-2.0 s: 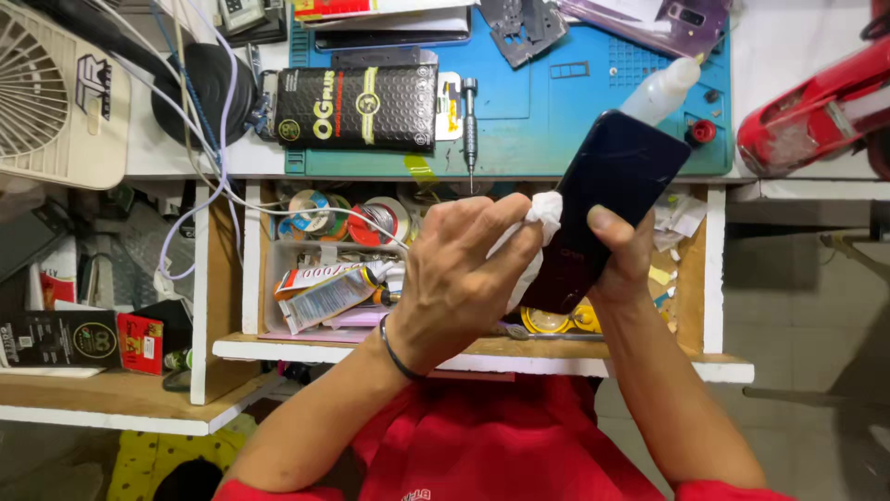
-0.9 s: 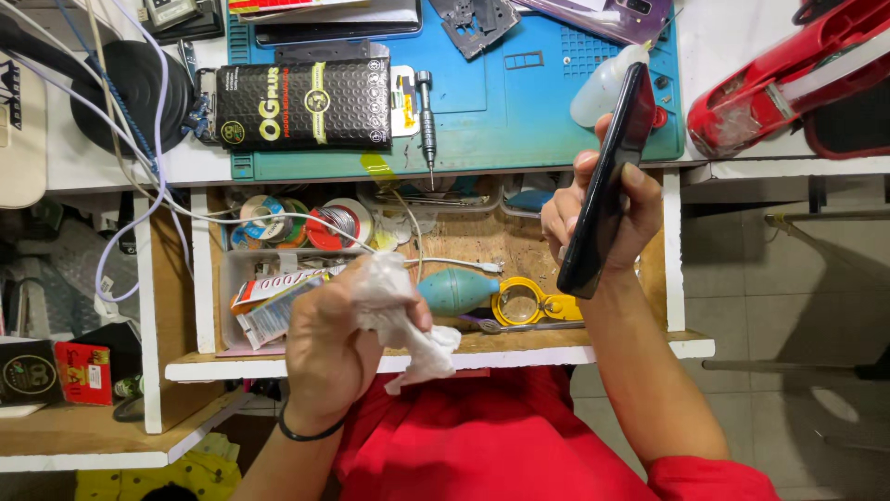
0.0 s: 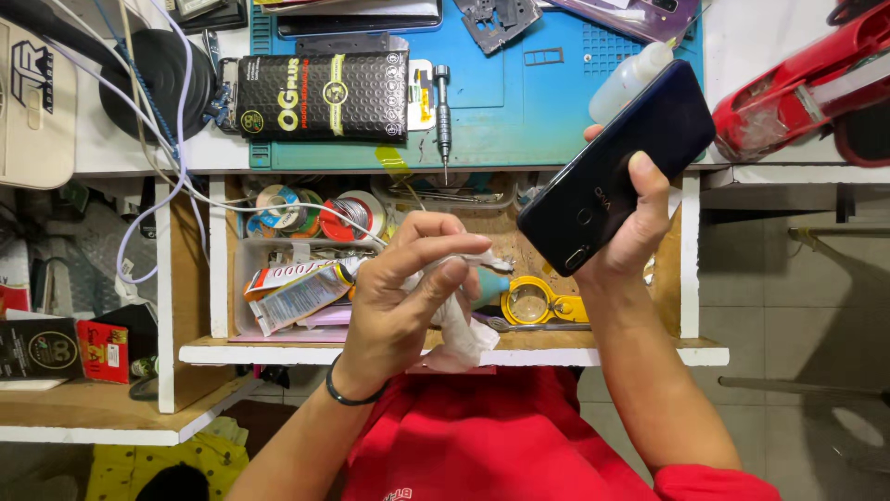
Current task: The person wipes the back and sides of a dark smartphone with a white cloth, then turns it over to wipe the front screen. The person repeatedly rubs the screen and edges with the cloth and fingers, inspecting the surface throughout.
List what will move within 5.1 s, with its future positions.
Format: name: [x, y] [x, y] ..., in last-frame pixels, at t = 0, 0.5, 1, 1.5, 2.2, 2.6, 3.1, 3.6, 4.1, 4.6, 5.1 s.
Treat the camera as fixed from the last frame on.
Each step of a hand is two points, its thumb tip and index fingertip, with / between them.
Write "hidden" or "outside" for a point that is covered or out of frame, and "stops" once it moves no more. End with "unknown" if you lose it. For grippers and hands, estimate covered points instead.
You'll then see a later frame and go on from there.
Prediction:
dark blue smartphone: [617, 167] [615, 165] [605, 168] [603, 168] [593, 170] [580, 173] [584, 176] [567, 189] [552, 201] [557, 196] [546, 209]
white cloth: [456, 309] [502, 272] [490, 259] [475, 263] [462, 285] [447, 293] [474, 289] [477, 255] [488, 222] [496, 237] [504, 161]
left hand: [458, 263]/[480, 242] [542, 265]/[525, 234] [510, 209]/[507, 178] [521, 249]/[495, 198] [494, 240]/[499, 227] [478, 273]/[474, 259] [521, 283]/[502, 279] [510, 235]/[482, 259] [524, 187]/[487, 218] [524, 209]/[503, 223] [531, 131]/[511, 151]
right hand: [633, 158]/[609, 129] [634, 150]/[608, 123] [615, 162]/[605, 134] [617, 155]/[609, 134] [617, 165]/[572, 156] [596, 168]/[565, 160] [597, 168]/[583, 145] [565, 185]/[573, 149] [554, 195]/[558, 151] [558, 181]/[561, 165] [541, 184]/[547, 157]

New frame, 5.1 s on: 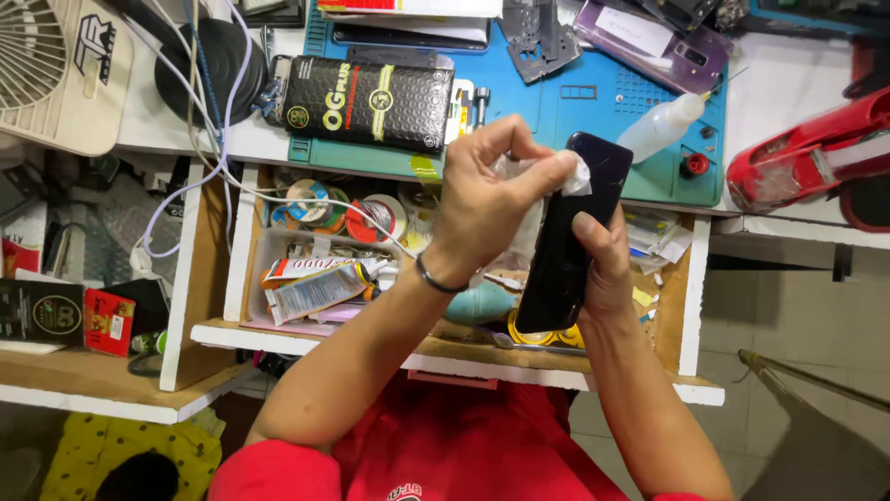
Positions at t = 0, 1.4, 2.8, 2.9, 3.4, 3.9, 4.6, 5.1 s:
dark blue smartphone: [573, 231] [572, 238] [553, 243] [555, 240] [587, 215] [604, 203] [625, 202] [575, 186]
white cloth: [542, 181] [510, 235] [499, 230] [496, 228] [462, 245] [479, 310] [501, 284] [463, 283]
left hand: [573, 157]/[550, 172] [563, 215]/[547, 141] [531, 175]/[539, 178] [534, 169]/[543, 162] [494, 214]/[505, 194] [533, 273]/[550, 255] [551, 265]/[551, 247] [504, 227]/[502, 223]
right hand: [573, 207]/[580, 182] [569, 236]/[586, 183] [534, 238]/[562, 204] [541, 233]/[566, 201] [600, 197]/[600, 192] [623, 187]/[617, 176] [659, 194]/[658, 179] [569, 191]/[592, 147]

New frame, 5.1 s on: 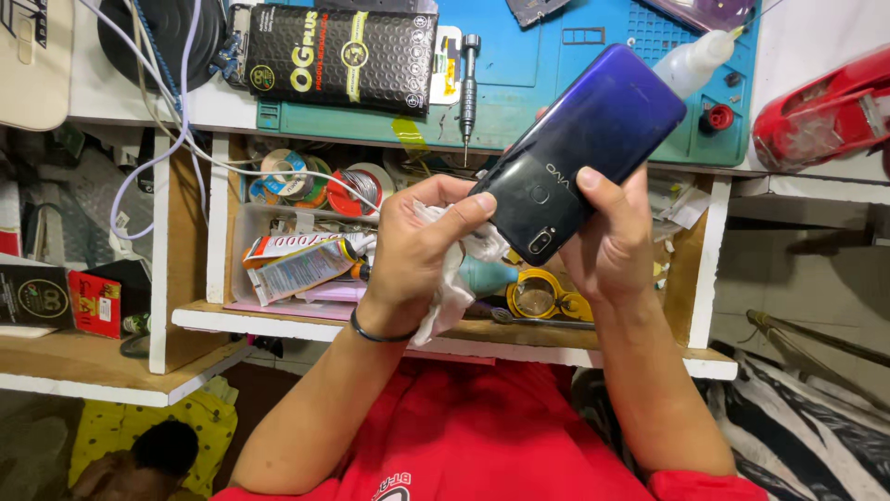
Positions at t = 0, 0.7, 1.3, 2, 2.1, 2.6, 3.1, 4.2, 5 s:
dark blue smartphone: [576, 154] [576, 154] [597, 165] [565, 179] [562, 179] [528, 201] [521, 217] [497, 264] [493, 274]
white cloth: [452, 267] [449, 267] [469, 261] [472, 206] [474, 200] [437, 177] [444, 183] hidden [462, 177]
left hand: [496, 203]/[494, 198] [492, 207]/[490, 200] [522, 243]/[519, 230] [542, 203]/[528, 167] [534, 196]/[528, 165] [517, 166]/[503, 124] [511, 164]/[512, 159] [483, 205]/[498, 142] [517, 203]/[511, 202]
right hand: [569, 161]/[596, 107] [572, 173]/[595, 114] [587, 177]/[599, 123] [540, 187]/[553, 160] [544, 186]/[556, 150] [521, 205]/[525, 160] [503, 226]/[513, 181] [500, 223]/[498, 256] [492, 254]/[487, 259]

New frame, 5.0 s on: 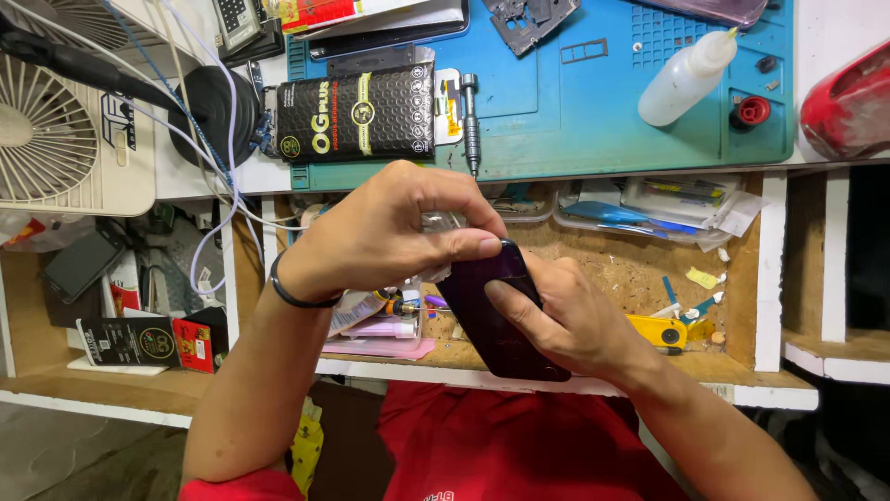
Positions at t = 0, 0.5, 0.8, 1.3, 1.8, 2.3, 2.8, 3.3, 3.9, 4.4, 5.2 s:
dark blue smartphone: [501, 309] [504, 313] [524, 305] [514, 305] [526, 294] [526, 304] [525, 311] [518, 320] [521, 314] [518, 320] [528, 315]
white cloth: [441, 227] [475, 228] [448, 211] [364, 256] [366, 266] [436, 281] [478, 268] [490, 295] [484, 289] [488, 292] [476, 289]
left hand: [497, 247]/[496, 244] [517, 232]/[510, 244] [510, 190]/[509, 178] [351, 159]/[450, 173] [284, 135]/[461, 182] [436, 285]/[468, 258] [468, 285]/[491, 239] [459, 314]/[479, 297] [456, 299]/[477, 280] [465, 306]/[485, 286] [448, 308]/[473, 283]
right hand: [495, 290]/[496, 293] [516, 263]/[497, 257] [549, 241]/[525, 230] [534, 260]/[527, 268] [550, 237]/[530, 231] [543, 249]/[529, 252] [530, 264]/[531, 276] [517, 292]/[513, 293] [515, 277]/[520, 288] [506, 296]/[511, 293] [508, 276]/[527, 288]

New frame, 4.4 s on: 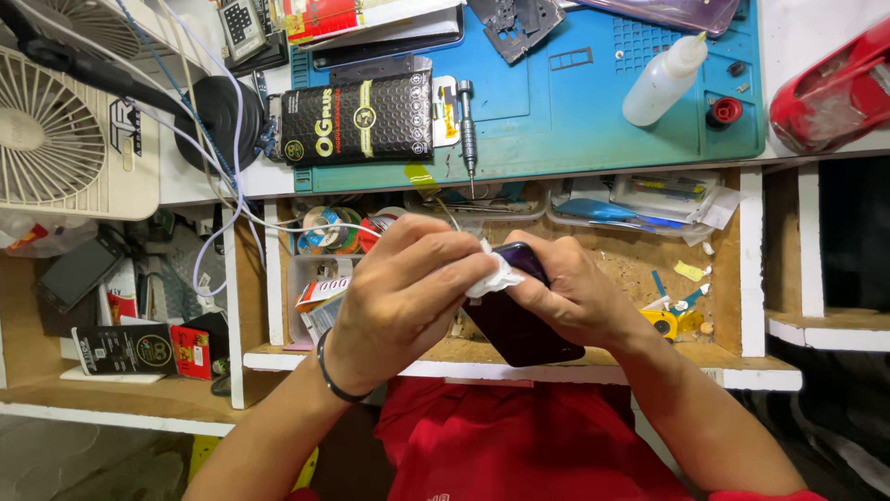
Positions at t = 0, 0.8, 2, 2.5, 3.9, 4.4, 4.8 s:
dark blue smartphone: [520, 303] [529, 299] [523, 322] [530, 334] stops
white cloth: [492, 273] [475, 272] [521, 295] [616, 112] [651, 82] stops
translucent plastic squeeze bottle: [662, 82] [662, 82] [662, 82] [662, 82] [532, 96] stops
left hand: [474, 279]/[491, 262] [458, 281]/[479, 260] [504, 274]/[537, 257] [548, 129]/[589, 99] [507, 146]/[497, 101] [511, 154]/[496, 104] [524, 152]/[507, 97]
right hand: [508, 280]/[512, 280] [509, 261]/[527, 275] [504, 288]/[510, 291] [498, 299]/[505, 311] stops

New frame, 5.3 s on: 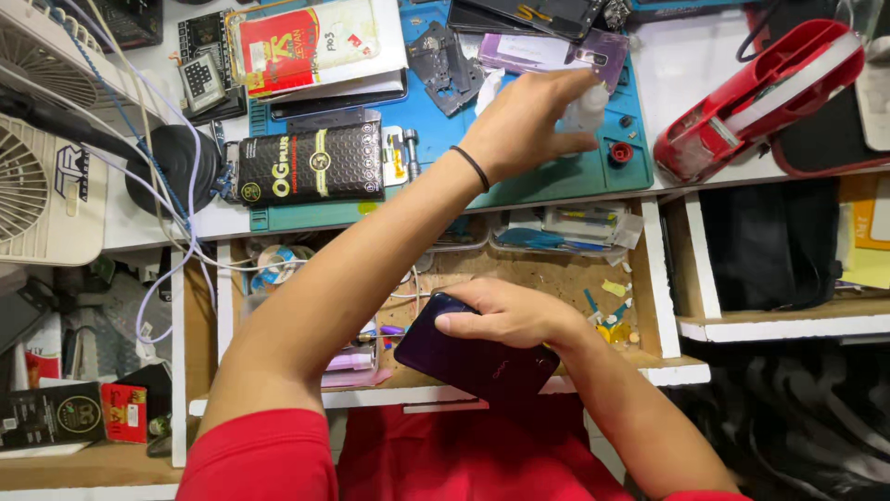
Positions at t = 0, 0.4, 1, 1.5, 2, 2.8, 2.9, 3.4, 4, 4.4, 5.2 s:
dark blue smartphone: [477, 351] [473, 338] [471, 312] [498, 265] [522, 241] [529, 241] [528, 240] [530, 241] [525, 239] [528, 239] [517, 256]
white cloth: [491, 92] [514, 137] [338, 224] [342, 274] [357, 266] [338, 281] [346, 258] [342, 273] [366, 299] [352, 311] [354, 319]
left hand: [594, 149]/[586, 98] [519, 146]/[549, 100] [371, 231]/[370, 225] [380, 256]/[381, 247] [392, 221]/[398, 219] [358, 255]/[388, 212] [373, 265]/[371, 191] [365, 251]/[382, 232] [395, 289]/[392, 256] [399, 290]/[397, 278] [442, 279]/[456, 267]
right hand: [441, 322]/[451, 331] [444, 305]/[446, 319] [468, 263]/[467, 278] [509, 200]/[490, 220] [551, 179]/[514, 199] [557, 176]/[512, 206] [555, 177]/[508, 206] [556, 181]/[524, 206] [557, 176]/[516, 202] [557, 180]/[522, 182] [547, 193]/[501, 202]

